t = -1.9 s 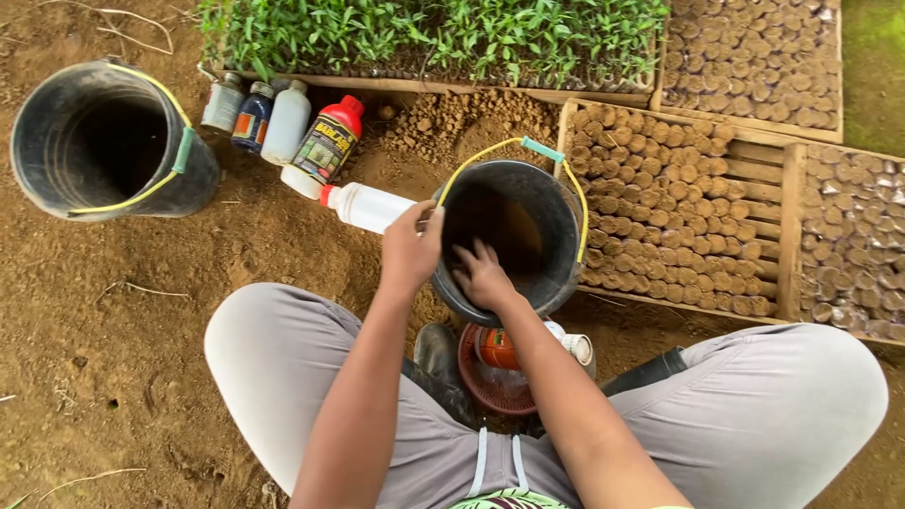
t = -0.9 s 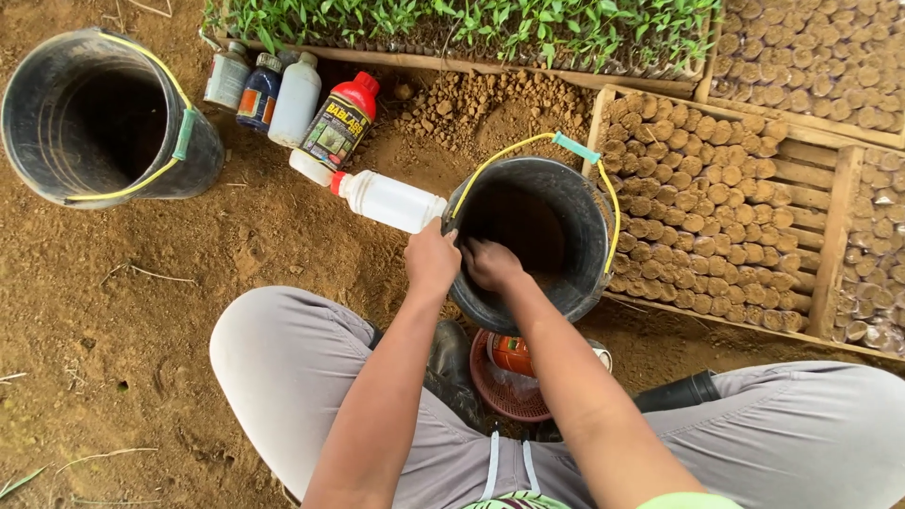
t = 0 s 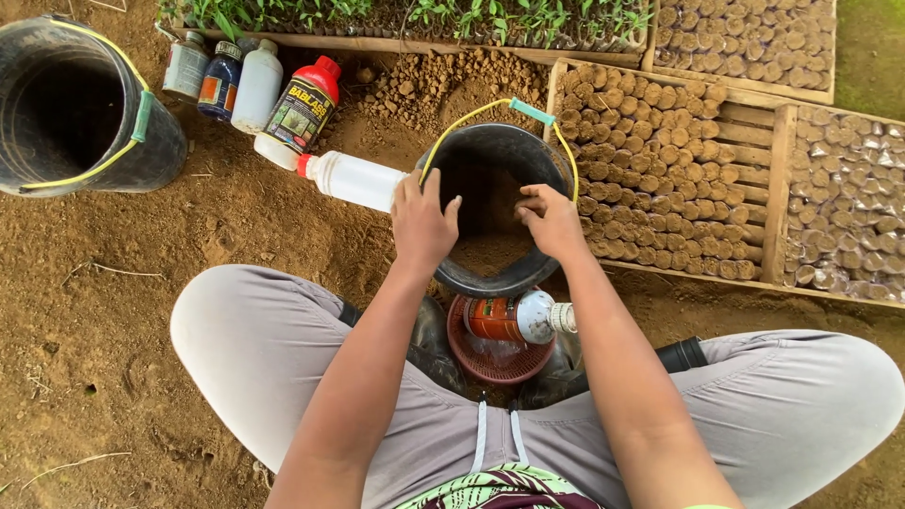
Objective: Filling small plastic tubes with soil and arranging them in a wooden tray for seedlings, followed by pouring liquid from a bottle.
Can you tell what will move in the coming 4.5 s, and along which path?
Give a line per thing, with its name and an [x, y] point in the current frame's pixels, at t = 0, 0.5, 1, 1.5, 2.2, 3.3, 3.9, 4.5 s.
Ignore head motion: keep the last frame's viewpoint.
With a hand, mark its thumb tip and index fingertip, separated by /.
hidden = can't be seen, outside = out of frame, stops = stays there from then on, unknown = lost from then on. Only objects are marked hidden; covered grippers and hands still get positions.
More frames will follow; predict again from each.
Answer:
small clear plastic seedling tube: hidden hidden hidden hidden [479, 233] [486, 228] [496, 222] [498, 224]
left hand: [458, 200]/[438, 175] [501, 364]/[498, 358] [510, 375]/[490, 365] [520, 370]/[503, 365] [470, 236]/[471, 221] [476, 227]/[476, 216] [489, 221]/[482, 207] [489, 221]/[482, 207]
right hand: [522, 211]/[520, 197] [495, 239]/[496, 235] [484, 247]/[495, 244] [497, 242]/[503, 241] [509, 235]/[509, 215] [501, 229]/[495, 220] [510, 220]/[513, 210] [513, 220]/[517, 205]

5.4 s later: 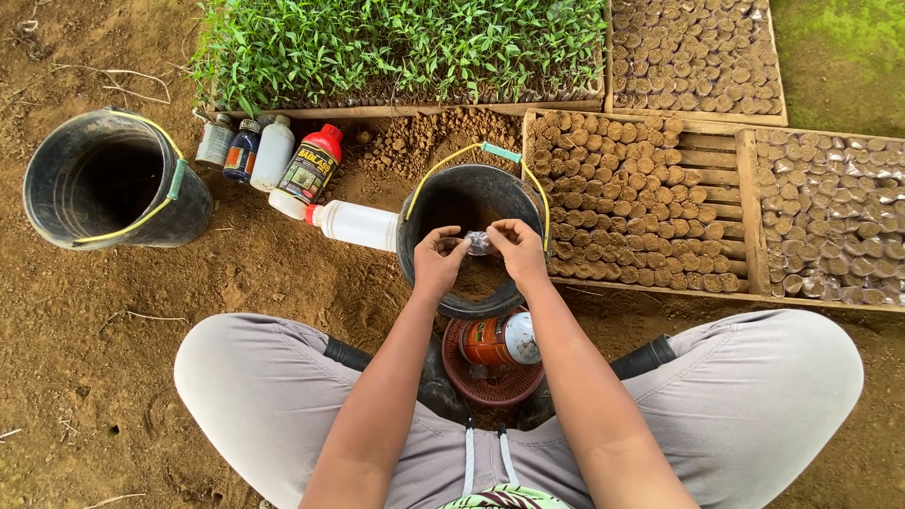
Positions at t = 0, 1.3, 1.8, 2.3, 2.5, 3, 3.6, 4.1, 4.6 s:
left hand: [465, 242]/[457, 229] [473, 244]/[462, 231] [485, 248]/[469, 225] [478, 241]/[473, 242] [494, 251]/[485, 243] [503, 261]/[492, 239] [499, 269]/[490, 247] [466, 275]/[468, 249] [458, 277]/[465, 256]
right hand: [492, 232]/[494, 227] [483, 251]/[482, 246] [493, 230]/[493, 227] [491, 233]/[492, 220] [499, 229]/[503, 220] [498, 231]/[499, 224] [495, 235]/[498, 228] [474, 282]/[470, 271] [480, 278]/[476, 273]

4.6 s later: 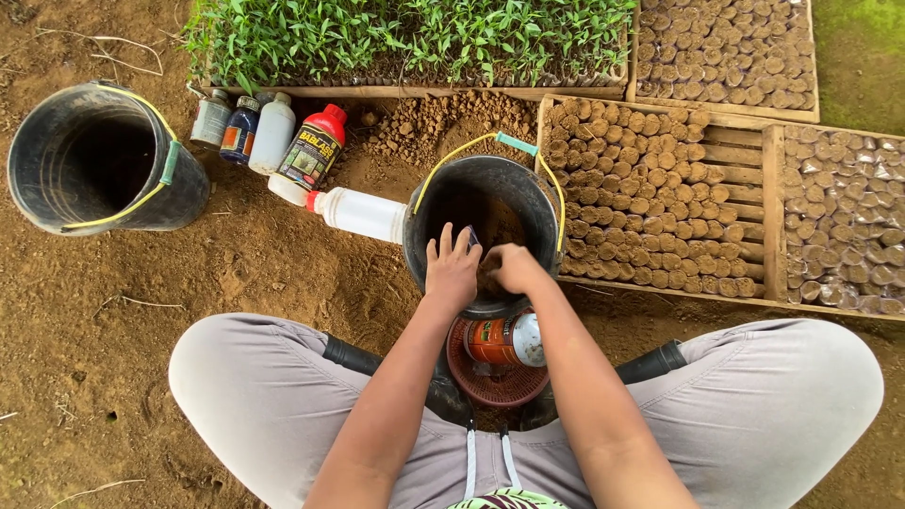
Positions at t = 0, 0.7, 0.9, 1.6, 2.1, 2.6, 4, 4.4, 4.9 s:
small clear plastic seedling tube: [471, 238] [479, 246] [478, 245] [471, 239] [477, 243] [479, 244] [479, 241] [480, 237] [496, 237]
left hand: [466, 273]/[474, 252] [471, 273]/[479, 254] [472, 275]/[480, 255] [465, 276]/[474, 252] [468, 273]/[477, 253] [470, 272]/[480, 254] [467, 276]/[478, 250] [471, 273]/[479, 249] [492, 268]/[495, 236]
right hand: [488, 275]/[484, 270] [494, 245]/[477, 239] [494, 256]/[478, 253] [481, 283]/[480, 288] [486, 245]/[481, 235] [496, 247]/[478, 241] [494, 252]/[487, 240] [495, 232]/[490, 224] [501, 228]/[495, 222]

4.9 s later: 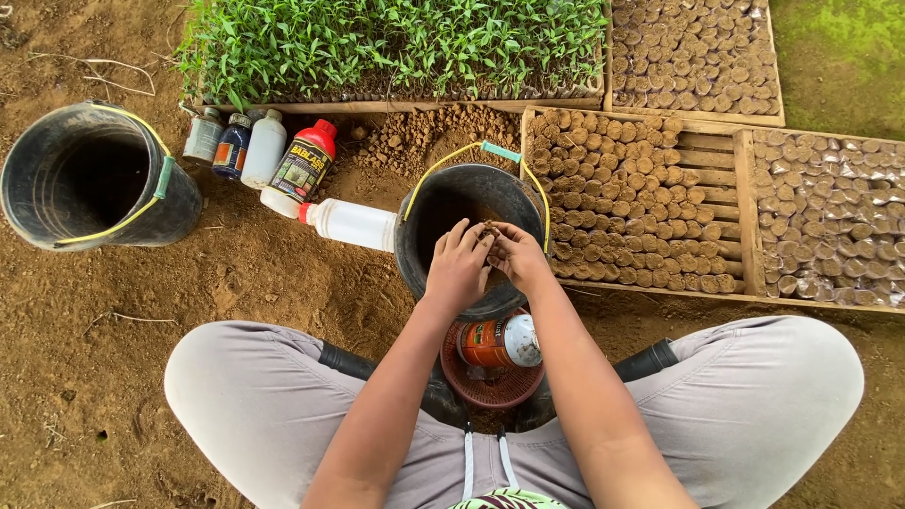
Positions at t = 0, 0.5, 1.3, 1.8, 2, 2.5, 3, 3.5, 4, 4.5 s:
small clear plastic seedling tube: [489, 240] [485, 236] [466, 236] stops
left hand: [486, 271]/[488, 239] [491, 261]/[468, 218] [475, 242]/[466, 217] [469, 244]/[461, 214] [469, 239]/[464, 217] [480, 241]/[471, 220] stops
right hand: [493, 232]/[488, 226] [491, 231]/[489, 222] [478, 231]/[480, 215] [470, 246]/[466, 234] [467, 247]/[466, 241] [476, 221]/[468, 240] [478, 221]/[468, 241] [478, 219]/[473, 244] [479, 220]/[477, 245] [475, 223]/[470, 249]

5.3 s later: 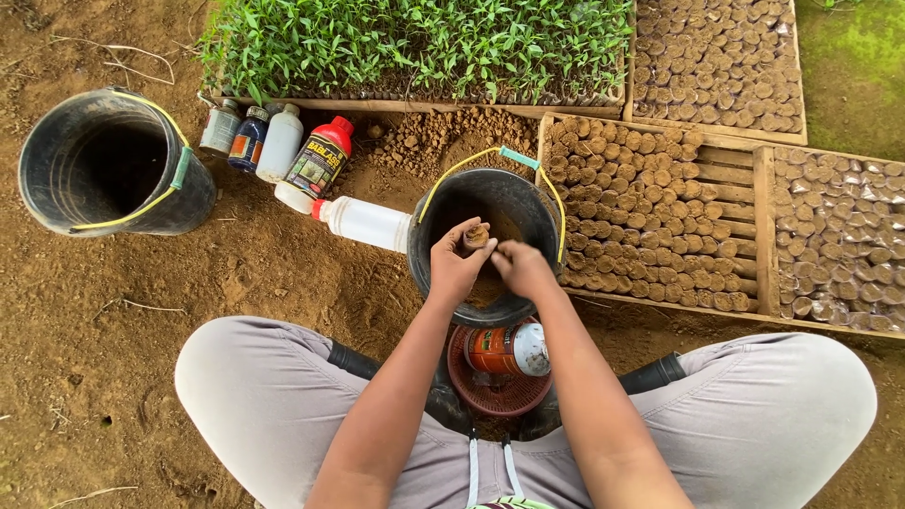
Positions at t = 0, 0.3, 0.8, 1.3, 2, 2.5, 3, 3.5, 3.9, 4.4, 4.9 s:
small clear plastic seedling tube: [475, 238] [479, 242] [478, 240] [487, 245] [501, 253] [501, 252] [499, 251] [500, 251] [497, 262] [494, 265] [498, 257]
left hand: [493, 244]/[478, 220] [501, 250]/[481, 220] [499, 247]/[481, 219] [504, 254]/[490, 227] [511, 270]/[510, 244] [508, 268]/[511, 239] [509, 264]/[508, 237] [512, 266]/[508, 237] [520, 269]/[518, 256] [521, 269]/[517, 272] [505, 249]/[505, 244]
right hand: [495, 256]/[499, 249] [474, 287]/[489, 264] [479, 286]/[483, 282] [580, 188]/[549, 208] [574, 188]/[542, 227] [568, 189]/[539, 229] [572, 190]/[540, 226] [554, 188]/[524, 225] [496, 209]/[502, 228] [492, 218]/[500, 241] [535, 203]/[523, 209]

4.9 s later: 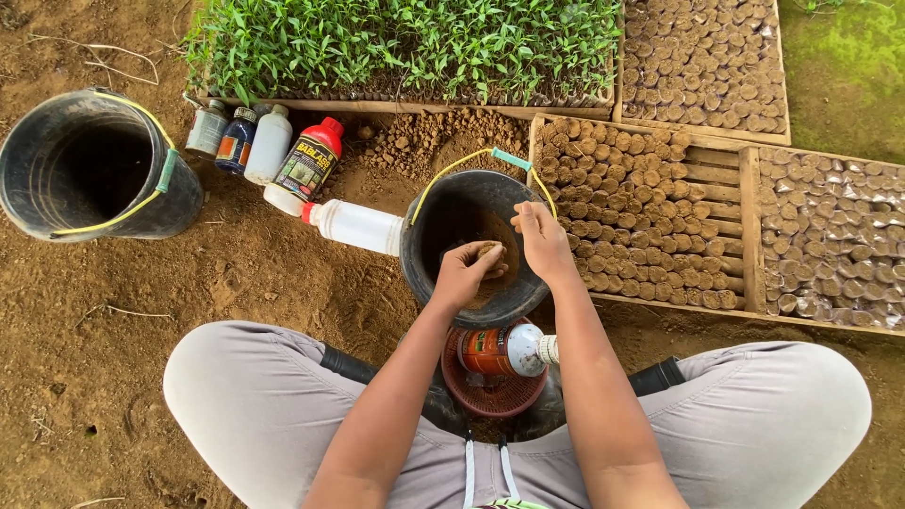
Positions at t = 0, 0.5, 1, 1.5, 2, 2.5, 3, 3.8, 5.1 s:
black soil bucket with yellow handle: [477, 247] [477, 247] [477, 247] [472, 260] [467, 273] [463, 271] [465, 270] [480, 277] [486, 233]
small clear plastic seedling tube: [491, 257] [482, 258] [504, 263] [608, 241] [697, 201] [692, 188] [677, 194] hidden hidden
left hand: [498, 249]/[498, 244] [473, 221]/[488, 225] [491, 225]/[507, 240] [567, 290]/[526, 266] [540, 318]/[515, 277] [534, 321]/[507, 280] [535, 322]/[510, 279] [520, 322]/[496, 296] [492, 282]/[476, 279]
right hand: [528, 203]/[516, 210] [496, 272]/[484, 249] [517, 275]/[513, 256] [601, 247]/[603, 234] [693, 205]/[695, 203] [694, 199]/[693, 186] [692, 194]/[696, 198] [532, 226]/[537, 216] [499, 235]/[501, 237]

